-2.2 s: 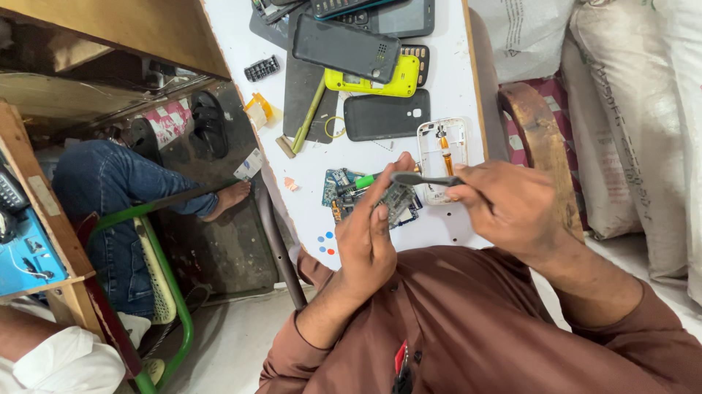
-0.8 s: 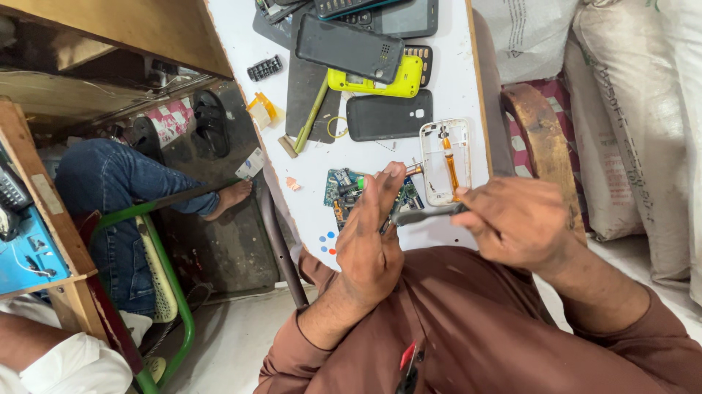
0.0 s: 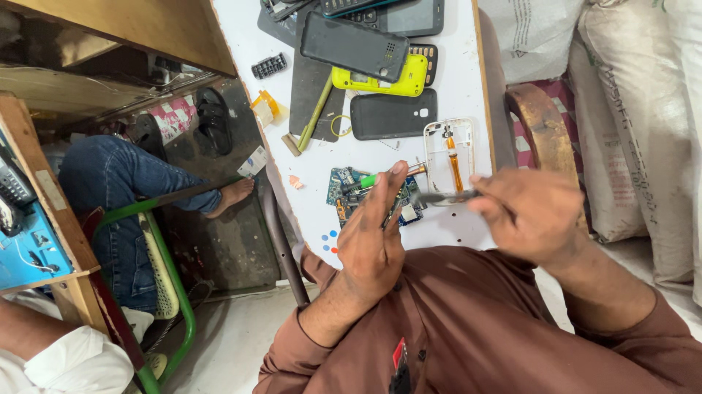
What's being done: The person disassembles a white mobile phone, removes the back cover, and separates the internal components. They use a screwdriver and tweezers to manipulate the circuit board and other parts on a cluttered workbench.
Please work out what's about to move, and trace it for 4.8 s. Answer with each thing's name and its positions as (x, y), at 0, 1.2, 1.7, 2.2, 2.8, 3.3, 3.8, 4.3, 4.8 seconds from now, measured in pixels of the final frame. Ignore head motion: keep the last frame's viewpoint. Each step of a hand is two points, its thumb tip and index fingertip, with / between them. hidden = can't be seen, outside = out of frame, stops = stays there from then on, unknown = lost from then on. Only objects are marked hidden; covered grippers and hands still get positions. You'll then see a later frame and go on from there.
dark gray toothbrush: (472, 196) (452, 193) (443, 188) (440, 188) (435, 195) (442, 186) (447, 179) (435, 193) (422, 202)
left hand: (384, 209)/(377, 167) (385, 196)/(401, 160) (369, 188)/(391, 157) (368, 186)/(391, 155) (360, 195)/(390, 152) (354, 199)/(387, 152) (350, 197)/(387, 156) (354, 195)/(387, 161) (354, 197)/(381, 168)
right hand: (465, 203)/(473, 182) (447, 194)/(466, 171) (440, 195)/(460, 175) (430, 199)/(448, 180) (431, 199)/(450, 179) (431, 197)/(450, 176) (431, 191)/(450, 175) (430, 201)/(449, 184) (419, 213)/(435, 198)

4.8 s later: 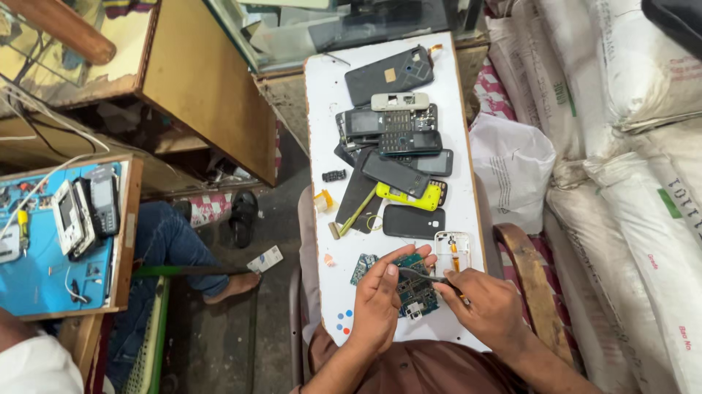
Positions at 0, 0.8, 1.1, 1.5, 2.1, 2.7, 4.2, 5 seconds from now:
teal phone circuit board: (414, 286) (416, 270) (420, 267) (422, 261) (418, 259) (426, 263) (424, 265) (421, 275)
dark gray toothbrush: (441, 281) (452, 275) (451, 274) (451, 276) (456, 273) (460, 267) (466, 260) (466, 271)
left hand: (392, 265)/(413, 249) (395, 258)/(416, 240) (399, 256)/(421, 238) (399, 259)/(423, 234) (394, 253)/(409, 229) (403, 258)/(422, 235) (396, 254)/(414, 234) (402, 252)/(422, 244)
right hand: (439, 290)/(452, 280) (445, 281)/(458, 270) (445, 281)/(458, 269) (442, 283)/(457, 271) (449, 281)/(462, 267) (452, 274)/(464, 261) (456, 267)/(469, 255) (464, 278)/(479, 267)

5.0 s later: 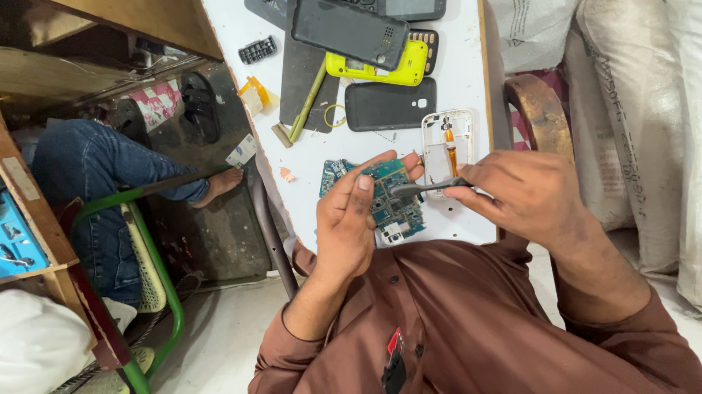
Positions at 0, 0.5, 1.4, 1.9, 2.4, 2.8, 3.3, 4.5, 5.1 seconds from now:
teal phone circuit board: (393, 200) (401, 201) (410, 211) (403, 207) (396, 200) (397, 194) (395, 191) (375, 184) (372, 183)
dark gray toothbrush: (452, 184) (450, 187) (446, 198) (440, 205) (440, 194) (435, 203) (437, 195) (441, 197) (435, 192)
left hand: (363, 175)/(391, 154) (380, 182)/(409, 160) (369, 178)/(421, 170) (379, 180)/(412, 166) (366, 177)/(398, 159) (371, 177)/(398, 154) (365, 177)/(388, 150) (339, 174)/(361, 149) (333, 174)/(357, 147)
right hand: (449, 193)/(469, 175) (444, 198)/(463, 181) (444, 209)/(468, 195) (438, 217)/(460, 203) (435, 206)/(453, 188) (434, 219)/(446, 196) (433, 208)/(447, 188) (439, 204)/(456, 189) (431, 202)/(447, 188)

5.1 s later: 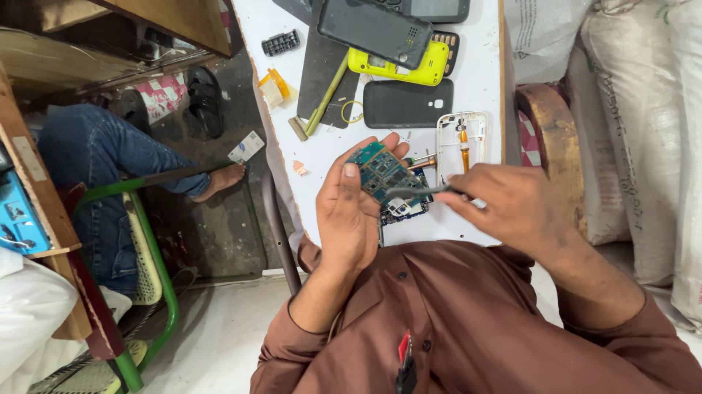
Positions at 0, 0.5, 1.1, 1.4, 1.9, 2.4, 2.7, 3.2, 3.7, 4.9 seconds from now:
teal phone circuit board: (385, 177) (391, 180) (407, 184) (422, 186) (402, 170) (385, 165) (386, 170) (388, 167) (381, 166) (383, 173)
dark gray toothbrush: (445, 189) (448, 186) (461, 194) (479, 187) (443, 189) (446, 188) (459, 175) (455, 179) (456, 174) (452, 182)
left hand: (348, 166)/(372, 141) (354, 168)/(380, 142) (372, 167)/(398, 143) (406, 184)/(426, 161) (372, 173)/(410, 156) (350, 178)/(384, 145) (354, 177)/(384, 146) (361, 174)/(382, 148) (376, 175)/(372, 146) (376, 182)/(375, 144)
right hand: (441, 200)/(457, 186) (441, 199)/(456, 183) (435, 213)/(439, 170) (446, 196)/(445, 179) (455, 199)/(422, 183) (455, 201)/(415, 185) (460, 190)/(425, 171) (463, 197)/(432, 177) (461, 193)/(432, 168) (455, 195)/(433, 172)

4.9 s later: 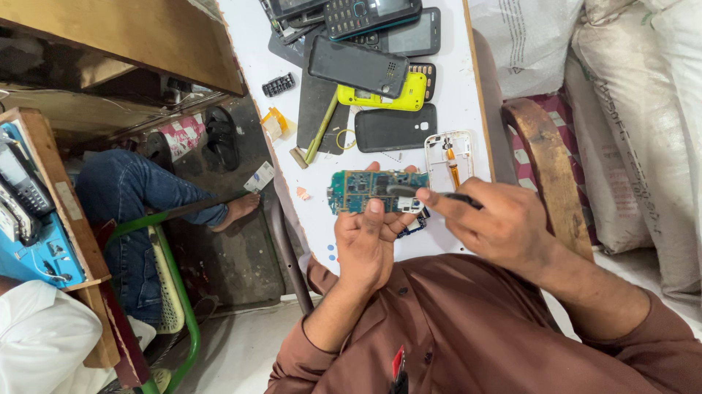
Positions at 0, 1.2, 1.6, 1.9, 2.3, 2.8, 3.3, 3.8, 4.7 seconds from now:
teal phone circuit board: (380, 192) (365, 185) (372, 184) (359, 177) (360, 183) (368, 185) (383, 193) (384, 191) (373, 185)
dark gray toothbrush: (443, 196) (447, 187) (428, 202) (442, 200) (471, 175) (451, 206) (449, 217) (473, 199) (437, 197)
left hand: (372, 200)/(372, 165) (358, 195)/(362, 161) (362, 195)/(371, 159) (349, 191)/(371, 165) (349, 192)/(375, 177) (356, 194)/(377, 190) (369, 199)/(387, 196) (370, 201)/(387, 199) (375, 199)/(387, 193)
right hand: (449, 208)/(423, 187) (449, 204)/(419, 186) (441, 217)/(405, 202) (455, 209)/(420, 198) (461, 184)/(448, 169) (448, 209)/(429, 203) (452, 217)/(431, 220) (460, 203)/(456, 200) (443, 203)/(417, 194)

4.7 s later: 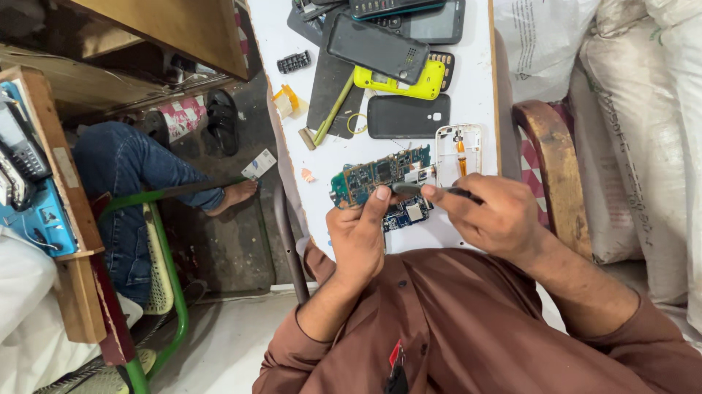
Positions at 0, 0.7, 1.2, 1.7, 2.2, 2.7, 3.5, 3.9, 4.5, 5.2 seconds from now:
teal phone circuit board: (382, 176) (393, 180) (389, 177) (394, 185) (404, 199) (404, 200) (408, 217) (405, 198) (379, 173) (365, 174)
dark gray toothbrush: (446, 192) (461, 173) (450, 182) (459, 182) (449, 193) (452, 202) (485, 179) (477, 199) (445, 189) (468, 169)
left hand: (383, 190)/(395, 185) (386, 195)/(403, 186) (370, 191)/(402, 185) (375, 191)/(400, 175) (396, 203)/(404, 179) (401, 207)/(407, 173) (423, 236)/(401, 171) (406, 203)/(398, 181) (356, 184)/(353, 172) (345, 182)/(338, 169)
right hand: (452, 198)/(428, 186) (460, 184)/(438, 162) (451, 193)/(428, 178) (459, 187)/(439, 168) (453, 204)/(431, 186) (453, 206)/(432, 194) (476, 186)/(465, 169) (475, 201)/(453, 191) (446, 199)/(421, 185) (468, 180)/(447, 157)

